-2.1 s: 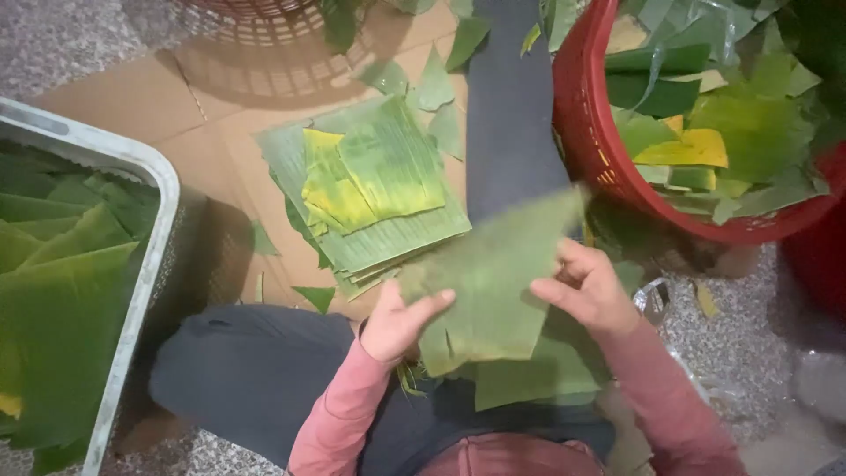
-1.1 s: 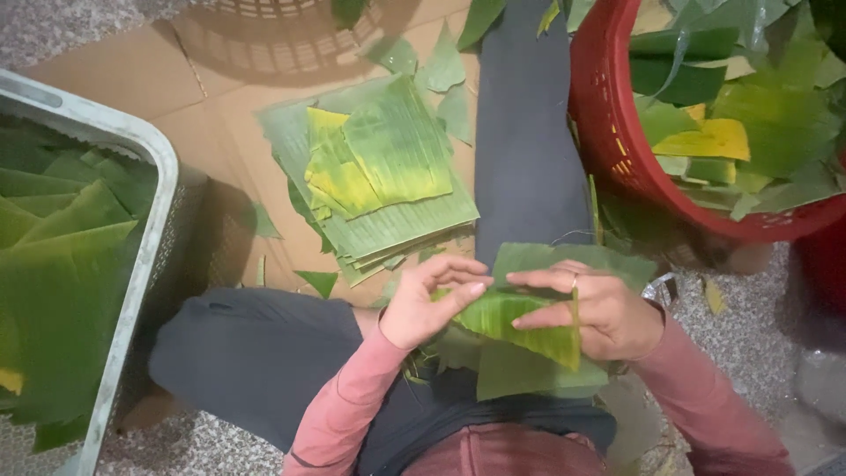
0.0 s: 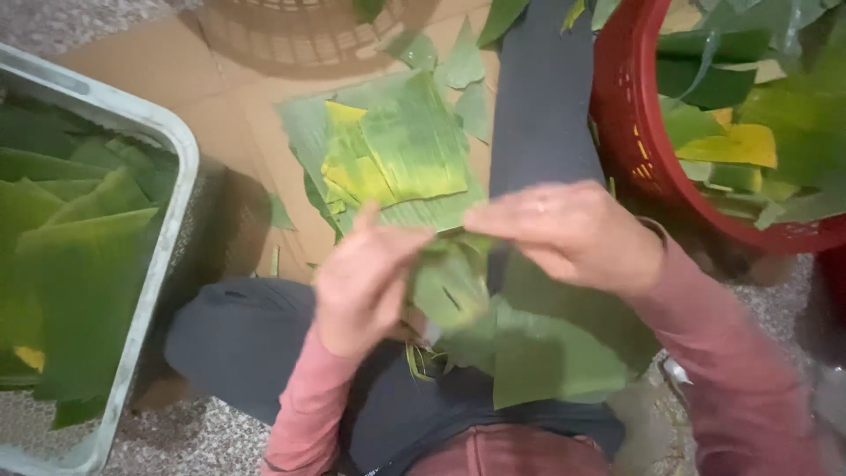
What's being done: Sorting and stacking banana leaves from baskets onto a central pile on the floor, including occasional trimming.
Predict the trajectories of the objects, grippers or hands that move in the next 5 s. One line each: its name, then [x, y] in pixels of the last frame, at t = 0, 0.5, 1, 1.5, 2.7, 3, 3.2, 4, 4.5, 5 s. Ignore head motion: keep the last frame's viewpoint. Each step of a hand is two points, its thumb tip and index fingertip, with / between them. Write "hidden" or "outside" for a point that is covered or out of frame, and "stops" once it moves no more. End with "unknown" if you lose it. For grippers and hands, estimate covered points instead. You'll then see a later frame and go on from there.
yellow-green banana leaf piece with split edge: [449, 278] [381, 145] [367, 148] [344, 148] [344, 148] [344, 148] [344, 148] hidden hidden hidden
square dark green banana leaf: [562, 337] [562, 337] [562, 337] [578, 311] [393, 174] [396, 167] [367, 132] [353, 137] [371, 157] [371, 157]
left hand: [414, 246]/[436, 231] [386, 196]/[393, 185] [409, 187]/[407, 151] [413, 189]/[412, 149] [387, 197]/[395, 163] [391, 199]/[400, 184] [396, 199]/[408, 195] [391, 177]/[382, 133] [355, 132]/[341, 94] [357, 139]/[343, 101]
right hand: [511, 225]/[469, 223] [411, 185]/[398, 173] [430, 201]/[406, 184] [601, 247]/[601, 232] [413, 215]/[397, 181] [428, 247]/[400, 192] [427, 184]/[389, 148] [424, 229]/[393, 200] [391, 229]/[380, 193] [375, 143]/[388, 101]

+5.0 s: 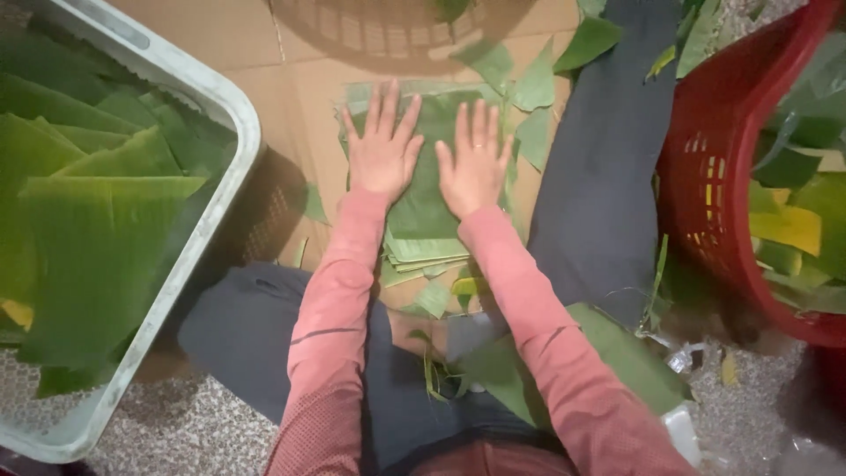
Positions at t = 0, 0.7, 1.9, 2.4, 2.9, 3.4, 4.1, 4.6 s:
large square pale-backed banana leaf: [103, 264] [103, 264] [25, 234] [466, 170] [446, 168] [434, 168] stops
left hand: [422, 137]/[418, 95] [402, 172]/[344, 136] outside [481, 237]/[482, 237] [518, 276]/[484, 238] [471, 237]/[463, 206] [469, 236]/[463, 204] [484, 240]/[479, 205]
right hand: [439, 146]/[464, 105] [482, 139]/[514, 105] [634, 255]/[631, 224] [533, 182]/[517, 171] [513, 192]/[520, 166] [845, 165]/outside [768, 171]/outside outside

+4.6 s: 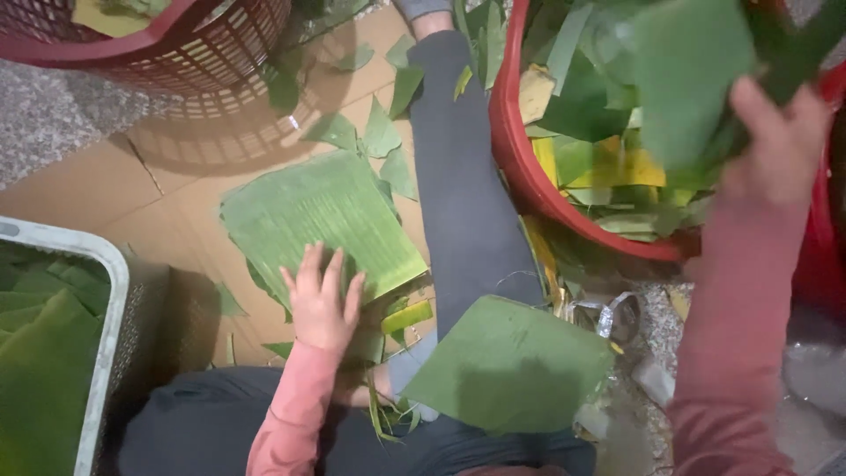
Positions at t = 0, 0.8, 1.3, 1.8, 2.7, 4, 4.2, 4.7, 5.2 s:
small dark rectangular leaf piece: [690, 73] [417, 301] [436, 296] [394, 292] [377, 278] [301, 273] [297, 250] [297, 237] [297, 237]
curled tapered green leaf piece: [793, 66] [443, 125] [400, 158] [400, 158] [400, 158] [400, 158] [400, 158] [390, 126] [384, 220]
left hand: [361, 277]/[340, 250] [419, 315]/[418, 307] [446, 344]/[417, 311] [397, 319]/[409, 309] [397, 349]/[381, 317] [274, 239]/[258, 225] [284, 236]/[268, 221] [293, 240]/[282, 217] [326, 257]/[332, 238]
right hand: [745, 94]/[756, 74] [434, 172]/[459, 114] [452, 277]/[444, 256] [424, 338]/[459, 251] [412, 336]/[399, 329] [280, 216]/[290, 220] [284, 204]/[291, 209] [378, 150]/[394, 147] [383, 217]/[386, 197]

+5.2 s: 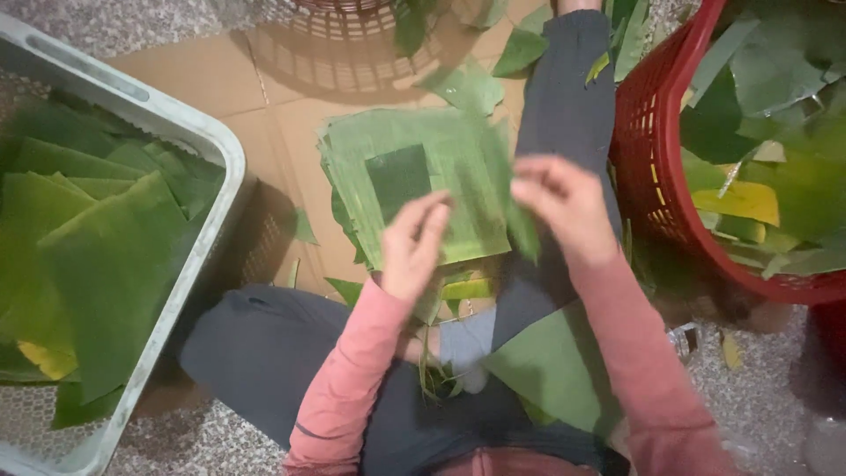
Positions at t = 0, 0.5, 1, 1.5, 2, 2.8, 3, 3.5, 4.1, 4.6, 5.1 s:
curled tapered green leaf piece: [509, 192] [517, 307] [503, 325] [491, 317] [542, 330] [512, 335] [498, 326] [516, 323] [495, 328] [523, 312] [542, 297]
left hand: [442, 213]/[449, 196] [507, 296]/[492, 297] [512, 319]/[507, 285] [469, 308]/[458, 303] [524, 366]/[530, 336] [517, 364]/[522, 344] [527, 373]/[518, 357] [489, 346]/[496, 321] [498, 340]/[452, 295] [525, 359]/[499, 333] [494, 345]/[513, 333]
right hand: [511, 188]/[515, 170] [503, 316]/[526, 316] [497, 351]/[516, 343] [648, 270]/[652, 285] [538, 350]/[535, 351] [529, 348]/[517, 331] [519, 353]/[516, 343] [534, 336]/[523, 342] [535, 340]/[534, 339] [548, 326]/[539, 317] [531, 337]/[530, 316]

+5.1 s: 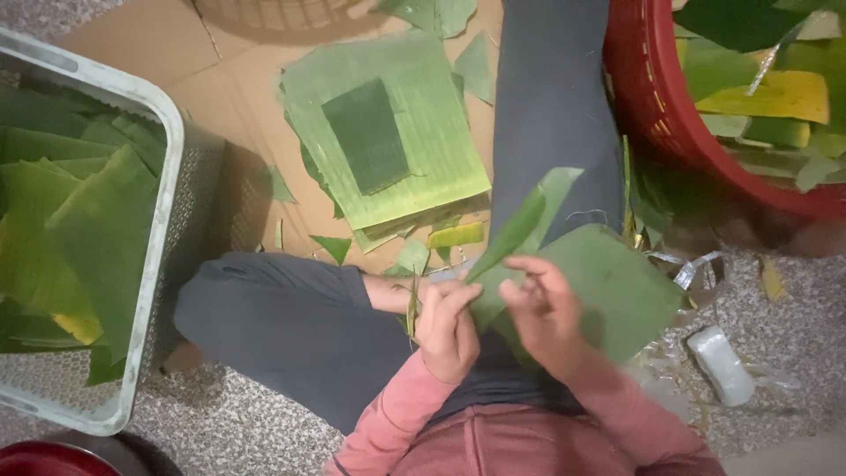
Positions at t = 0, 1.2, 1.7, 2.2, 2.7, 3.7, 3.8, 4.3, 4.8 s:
curled tapered green leaf piece: [516, 241] [491, 302] [489, 324] [494, 309] [406, 165] [400, 134] stops
lime-yellow banana leaf piece: [822, 66] [822, 66] [822, 66] [822, 66] [822, 66] [822, 66] [822, 66] outside outside
left hand: [463, 297]/[482, 284] [464, 286]/[453, 259] [448, 285]/[464, 260] [477, 296]/[471, 276] [389, 141]/[379, 103] [412, 137]/[420, 108] [415, 139]/[408, 103] [429, 150]/[411, 100] [429, 148]/[414, 103]
right hand: [507, 286]/[506, 263] [501, 281]/[501, 264] [528, 286]/[495, 300] [502, 281]/[485, 275] [437, 208]/[415, 201] [417, 174]/[404, 172] [417, 181]/[407, 171] outside outside

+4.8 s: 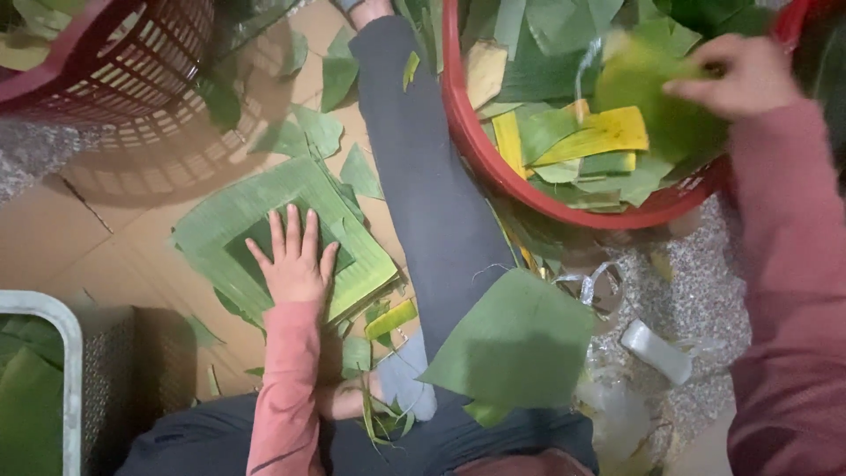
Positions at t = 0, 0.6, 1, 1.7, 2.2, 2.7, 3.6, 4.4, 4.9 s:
lime-yellow banana leaf piece: [650, 99] [531, 115] [294, 290] [323, 222] [262, 221] [280, 239] stops
broad green leaf with yellow edge: hidden hidden [577, 95] [577, 95] [577, 95] [577, 95] [676, 57] [601, 115] [601, 115]
rounded triangular dark green leaf: hidden hidden hidden hidden hidden hidden hidden [691, 11] [418, 159]
left hand: [338, 245]/[312, 212] [325, 251]/[325, 240] [253, 237]/[295, 229] [308, 253]/[305, 227] [304, 253]/[299, 235] [238, 238]/[236, 224] [317, 247]/[310, 229] [313, 253]/[309, 232] [362, 293]/[390, 239]
right hand: [676, 93]/[690, 71] [571, 146]/[564, 51] [267, 257]/[253, 244] [346, 281]/[338, 234] [309, 251]/[278, 233] [322, 281]/[290, 277] [576, 113]/[636, 77] [763, 9]/outside [511, 164]/[497, 134]

